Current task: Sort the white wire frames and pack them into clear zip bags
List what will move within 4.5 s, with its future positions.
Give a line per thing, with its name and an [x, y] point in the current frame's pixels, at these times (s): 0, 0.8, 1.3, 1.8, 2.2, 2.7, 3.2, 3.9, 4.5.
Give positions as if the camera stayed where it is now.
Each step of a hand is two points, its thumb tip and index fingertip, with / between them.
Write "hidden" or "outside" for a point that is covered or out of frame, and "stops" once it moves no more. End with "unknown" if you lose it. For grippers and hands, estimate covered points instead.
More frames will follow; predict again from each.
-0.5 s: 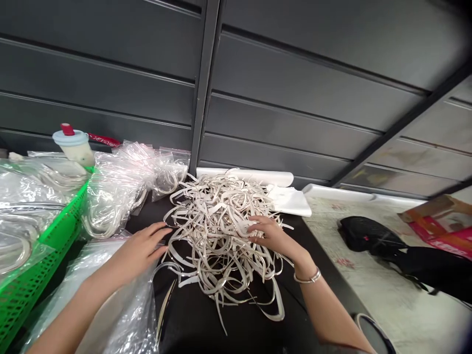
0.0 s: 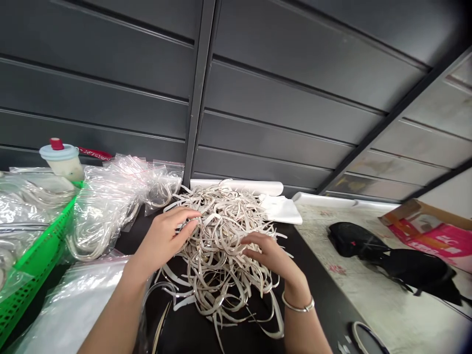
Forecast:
bunch of white wire frames: hidden [210, 223] [218, 214] [219, 214] [208, 210] [203, 196] [211, 202] [230, 225] [231, 228]
left hand: [197, 221]/[202, 217] [200, 224]/[203, 224] [214, 229]/[212, 236] [219, 233]/[215, 235] [211, 226]/[210, 229] [204, 213]/[205, 213] [207, 215]/[209, 217] [225, 231]/[226, 238] [226, 244]/[227, 244]
right hand: [242, 252]/[238, 247] [225, 245]/[232, 253] [219, 233]/[221, 241] [219, 235]/[218, 237] [239, 216]/[236, 219] [233, 222]/[234, 229] [257, 223]/[255, 235] [238, 214]/[238, 229] [237, 215]/[237, 229]

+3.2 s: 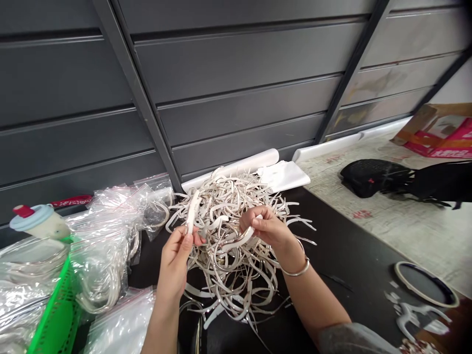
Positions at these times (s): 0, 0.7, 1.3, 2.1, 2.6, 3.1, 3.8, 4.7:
bunch of white wire frames: [193, 214] [224, 230] [228, 232] [220, 228] [208, 223] [202, 220] [199, 220] [184, 228]
left hand: [193, 233]/[198, 232] [220, 242]/[226, 246] [227, 253]/[229, 251] [222, 248]/[229, 250] [210, 239]/[219, 242] [205, 234]/[214, 238] [201, 230]/[207, 225] [190, 233]/[190, 225]
right hand: [250, 221]/[254, 231] [229, 214]/[236, 230] [228, 216]/[235, 230] [227, 214]/[225, 226] [247, 209]/[234, 197] [246, 205]/[241, 207] [238, 216]/[235, 214] [216, 238]/[210, 231]

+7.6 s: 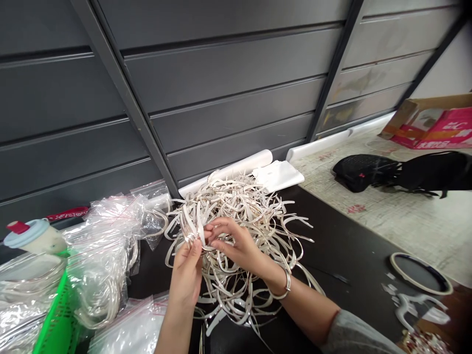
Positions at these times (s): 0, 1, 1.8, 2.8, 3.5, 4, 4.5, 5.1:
bunch of white wire frames: [192, 224] [154, 243] [192, 238] [201, 236] [217, 238] [230, 234] [243, 257] [238, 255]
clear zip bag: [133, 327] [133, 327] [133, 327] [133, 327] [133, 327] [133, 327] [133, 327] outside
left hand: [199, 239]/[205, 233] [155, 247]/[167, 239] [198, 244]/[209, 249] [210, 250]/[217, 248] [231, 270]/[235, 258] [206, 260]/[212, 241] outside outside
right hand: [213, 243]/[210, 227] [224, 194]/[224, 196] [230, 228]/[222, 226] [223, 219]/[219, 206] unknown

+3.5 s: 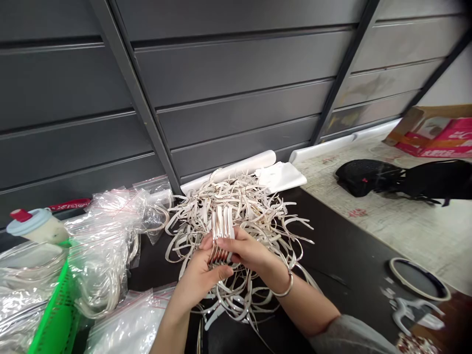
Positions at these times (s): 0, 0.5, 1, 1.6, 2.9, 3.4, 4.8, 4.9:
bunch of white wire frames: [221, 234] [236, 230] [249, 253] [243, 251] [215, 234] [218, 238] stops
clear zip bag: [129, 323] [129, 323] [129, 323] outside [177, 269] [190, 254] [184, 260] [180, 259]
left hand: [235, 266]/[238, 255] [211, 254]/[217, 236] outside [138, 346]/outside [203, 276]/[204, 282] [203, 258]/[209, 276] [202, 266]/[201, 291] [201, 266]/[199, 291]

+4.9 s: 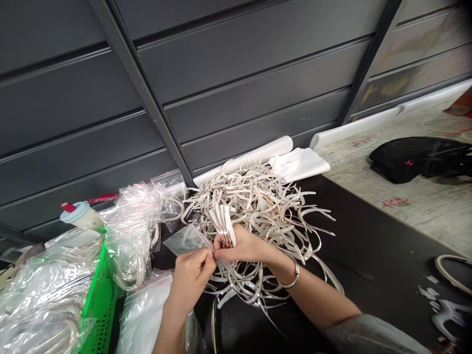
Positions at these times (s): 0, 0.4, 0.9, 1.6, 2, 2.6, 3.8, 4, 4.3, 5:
bunch of white wire frames: [224, 226] [224, 229] [231, 219] [226, 227] [257, 222] [239, 237] [225, 266] [207, 263] [211, 266] [214, 256]
clear zip bag: [190, 245] [197, 240] [194, 240] [206, 272] [210, 263] [211, 273] [212, 276] [204, 262] [207, 262] [210, 247]
left hand: [209, 252]/[208, 273] [217, 251]/[214, 269] [202, 247]/[205, 247] [190, 250]/[197, 247] [193, 244]/[194, 240] [199, 252]/[203, 247] [211, 276]/[219, 262] [179, 266]/[182, 258] [177, 260]/[179, 256] [191, 235]/[196, 238]
right hand: [217, 256]/[218, 257] [221, 257]/[221, 260] [224, 247]/[226, 251] [221, 256]/[224, 256] [265, 233]/[248, 222] [220, 260]/[220, 244] [216, 295]/[211, 304] [219, 281]/[212, 270] [221, 260]/[226, 257] [221, 229]/[223, 230]

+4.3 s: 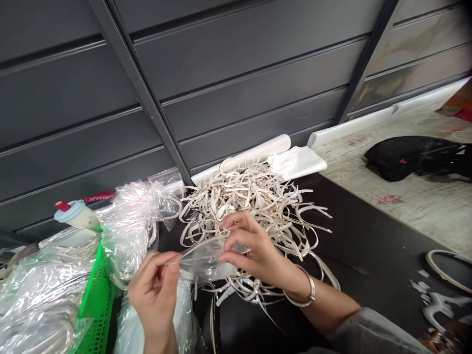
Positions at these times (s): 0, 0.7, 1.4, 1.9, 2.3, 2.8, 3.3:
bunch of white wire frames: [210, 264] [212, 254] [220, 271] [218, 262] [216, 260] [163, 223] [165, 209]
clear zip bag: [206, 260] [209, 245] [218, 266] [216, 258] [212, 259] [157, 218] [163, 204]
left hand: [175, 258]/[177, 255] [189, 233]/[194, 236] [211, 259]/[215, 260] [191, 247]/[193, 251] [209, 242]/[207, 235] [144, 206]/[143, 211] [159, 216]/[155, 204]
right hand: [220, 257]/[225, 255] [219, 227]/[222, 228] [220, 254]/[221, 257] [234, 236]/[234, 244] [233, 233]/[230, 240] [243, 223]/[239, 226] [250, 223]/[245, 226]

